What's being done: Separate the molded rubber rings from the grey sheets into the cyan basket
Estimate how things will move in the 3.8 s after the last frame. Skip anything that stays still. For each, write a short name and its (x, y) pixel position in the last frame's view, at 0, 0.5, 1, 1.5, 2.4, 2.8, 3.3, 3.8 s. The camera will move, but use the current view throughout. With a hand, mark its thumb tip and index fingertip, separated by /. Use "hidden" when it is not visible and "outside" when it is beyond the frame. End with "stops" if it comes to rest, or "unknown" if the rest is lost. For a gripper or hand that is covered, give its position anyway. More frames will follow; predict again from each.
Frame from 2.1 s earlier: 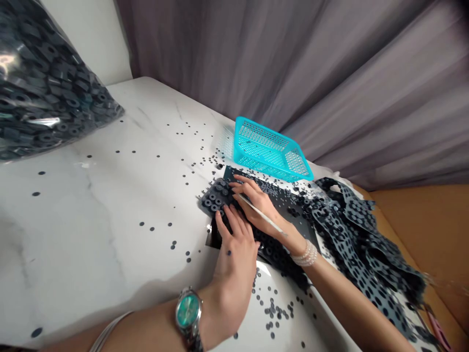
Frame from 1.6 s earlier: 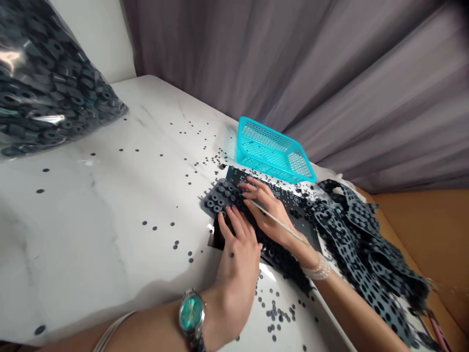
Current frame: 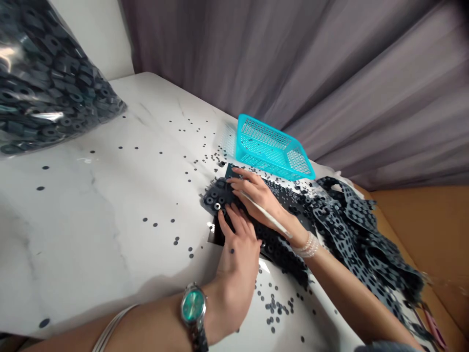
white tweezers: (267, 214) (265, 203) (257, 202) (264, 207) (317, 198) (372, 236) (392, 246) (331, 245)
grey molded rubber sheet: (256, 233) (256, 233) (256, 233) (256, 233) (256, 233) (256, 233) (271, 224) (245, 208)
left hand: (253, 235)/(245, 211) (253, 233)/(243, 210) (253, 235)/(242, 211) (253, 236)/(243, 211) (254, 229)/(240, 206) (269, 216)/(249, 208) (284, 186)/(272, 190) (226, 167)/(224, 156)
right hand: (239, 190)/(230, 189) (234, 189)/(229, 190) (235, 178)/(229, 178) (233, 195)/(228, 195) (286, 173)/(281, 177) (340, 220)/(333, 228) (356, 225)/(352, 235) (328, 225)/(319, 232)

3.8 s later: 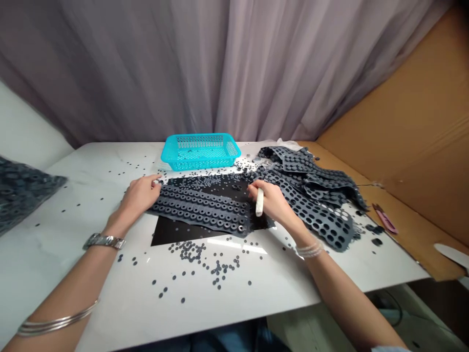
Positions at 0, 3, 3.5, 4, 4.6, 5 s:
white tweezers: (260, 200) outside (328, 154) (250, 202) (278, 221) (274, 239)
grey molded rubber sheet: (201, 208) (109, 194) stops
grey molded rubber sheet: hidden (332, 125) (247, 180) (201, 209) (184, 207) (181, 208)
left hand: (162, 184)/(162, 177) (210, 171)/(214, 178) (175, 162)/(202, 184) (165, 191)/(165, 192) (232, 232)/(234, 217) (238, 238)/(238, 219)
right hand: (250, 186)/(250, 195) (382, 66)/(424, 67) unknown

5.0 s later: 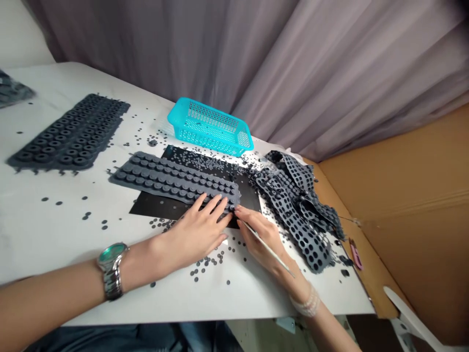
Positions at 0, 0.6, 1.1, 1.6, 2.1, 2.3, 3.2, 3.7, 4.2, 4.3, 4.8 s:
white tweezers: (265, 245) (281, 227) (265, 244) (260, 248) (281, 238) (283, 236) (266, 254) (254, 256) (266, 251) (263, 252) (247, 256)
right hand: (241, 222)/(232, 214) (256, 211)/(249, 202) (239, 221)/(234, 217) (237, 221)/(231, 215) (263, 212)/(253, 203) (256, 213)/(247, 201) (241, 225)/(231, 215) (242, 220)/(234, 210) (239, 220)/(232, 216) (236, 221)/(229, 218) (238, 218)/(230, 211)

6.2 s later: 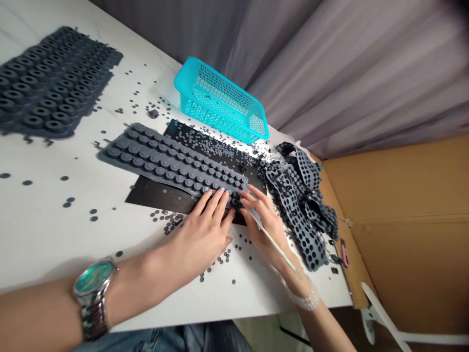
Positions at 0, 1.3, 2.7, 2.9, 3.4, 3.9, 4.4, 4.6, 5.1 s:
white tweezers: (272, 241) (269, 232) (256, 241) (281, 225) (256, 228) (262, 219) (261, 244) (250, 251) (285, 223)
left hand: (231, 234)/(233, 208) (216, 227)/(220, 200) (214, 230)/(220, 199) (214, 230)/(220, 200) (214, 230)/(219, 201) (213, 232)/(220, 201) (213, 230)/(219, 200) (213, 230)/(218, 201) (220, 232)/(224, 199)
right hand: (246, 210)/(240, 207) (240, 204)/(234, 202) (253, 205)/(245, 197) (259, 198)/(256, 192) (229, 202)/(226, 198) (245, 189)/(242, 185) (231, 212)/(227, 208) (228, 213)/(222, 209) (256, 193)/(253, 189)

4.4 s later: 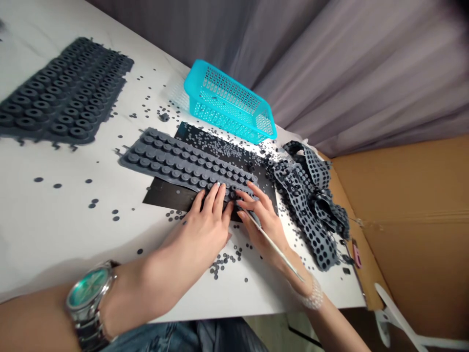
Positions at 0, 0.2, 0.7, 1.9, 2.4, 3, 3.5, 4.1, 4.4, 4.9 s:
white tweezers: (273, 243) (262, 250) (296, 223) (277, 227) (259, 228) (309, 206) (300, 221) (265, 226) (260, 229) (293, 209)
grey molded rubber sheet: (190, 166) (190, 166) (190, 166) (190, 166) (190, 166) (194, 170) (206, 170) stops
left hand: (224, 230)/(228, 200) (223, 230)/(228, 201) (230, 231)/(234, 200) (227, 231)/(228, 202) (225, 230)/(228, 201) (227, 231)/(231, 200) (243, 228)/(243, 199) (232, 229)/(233, 198) stops
right hand: (241, 212)/(237, 208) (239, 213)/(233, 209) (266, 193)/(263, 189) (243, 196)/(239, 192) (235, 198)/(229, 195) (278, 181)/(271, 180) (274, 196)/(267, 188) (242, 198)/(235, 191) (239, 200)/(234, 193) (272, 182)/(268, 176)

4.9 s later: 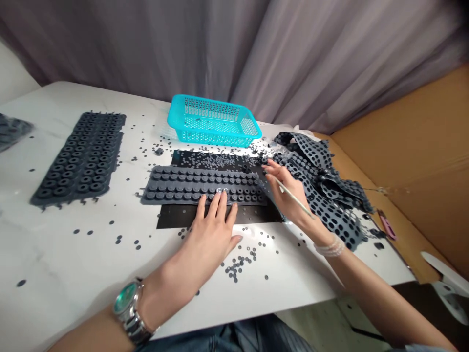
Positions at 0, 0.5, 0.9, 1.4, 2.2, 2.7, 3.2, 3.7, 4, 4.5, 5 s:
white tweezers: (292, 198) (267, 229) (268, 228) (269, 231) (281, 213) (273, 240) (287, 207) (277, 241) (272, 238) (264, 227) (273, 197)
right hand: (266, 179)/(261, 174) (241, 206)/(235, 202) (241, 205)/(236, 201) (241, 207)/(235, 202) (257, 191)/(251, 185) (244, 213)/(237, 210) (265, 186)/(260, 180) (245, 213)/(237, 210) (246, 206)/(238, 202) (236, 205)/(228, 199) (251, 179)/(246, 175)

